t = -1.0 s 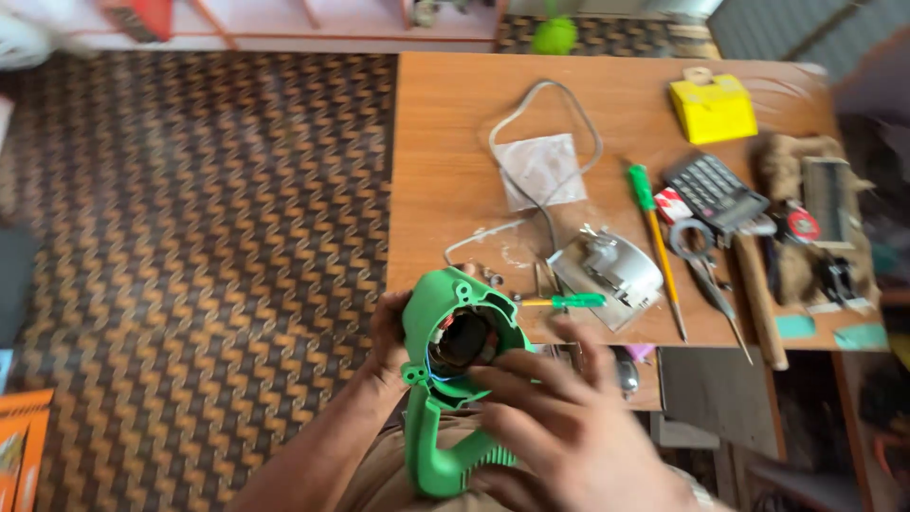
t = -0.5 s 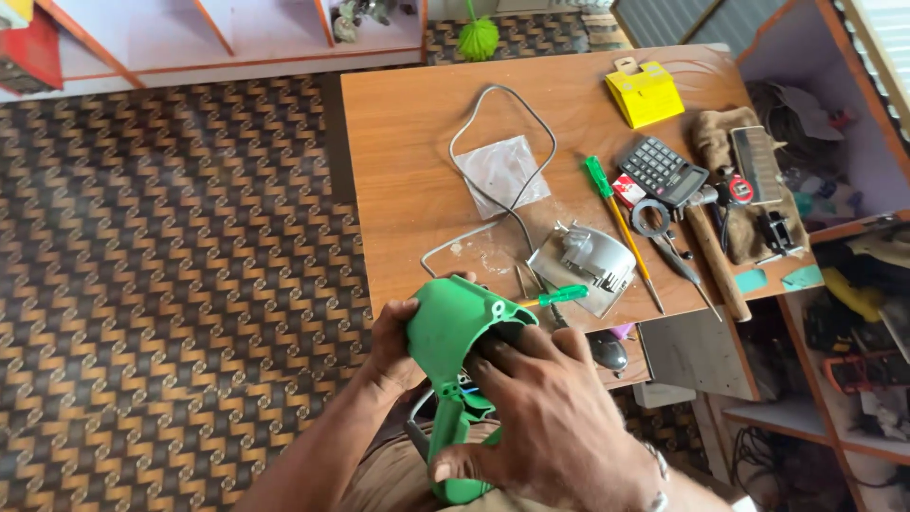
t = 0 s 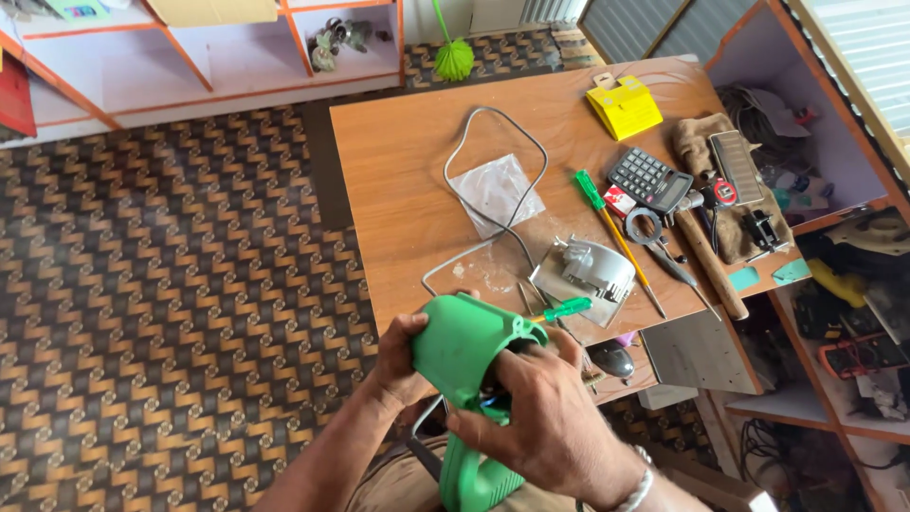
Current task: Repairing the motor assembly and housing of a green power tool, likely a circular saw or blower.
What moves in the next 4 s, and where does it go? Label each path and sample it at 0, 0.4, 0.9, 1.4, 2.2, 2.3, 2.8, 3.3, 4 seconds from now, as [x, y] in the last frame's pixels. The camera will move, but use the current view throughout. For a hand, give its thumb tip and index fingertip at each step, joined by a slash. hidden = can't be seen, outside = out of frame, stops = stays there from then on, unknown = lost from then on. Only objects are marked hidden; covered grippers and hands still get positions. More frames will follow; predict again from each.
right hand: [457, 427]/[492, 397] [454, 423]/[491, 398] [455, 400]/[477, 394] [450, 433]/[483, 396] [485, 451]/[471, 389] [491, 458]/[473, 392] [522, 466]/[473, 385] [506, 438]/[474, 385] [507, 441]/[480, 398]

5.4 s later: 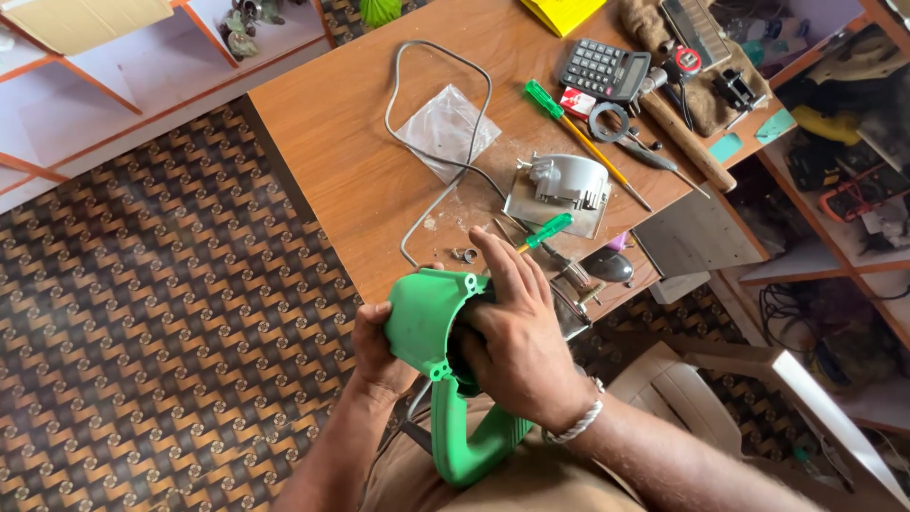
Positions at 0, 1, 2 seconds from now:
green power tool housing with handle: [441, 353] [441, 348] [426, 302]
left hand: [381, 301]/[436, 269] [381, 301]/[432, 277] [393, 251]/[419, 255]
right hand: [461, 338]/[468, 325] [485, 366]/[481, 349] [449, 299]/[454, 293]

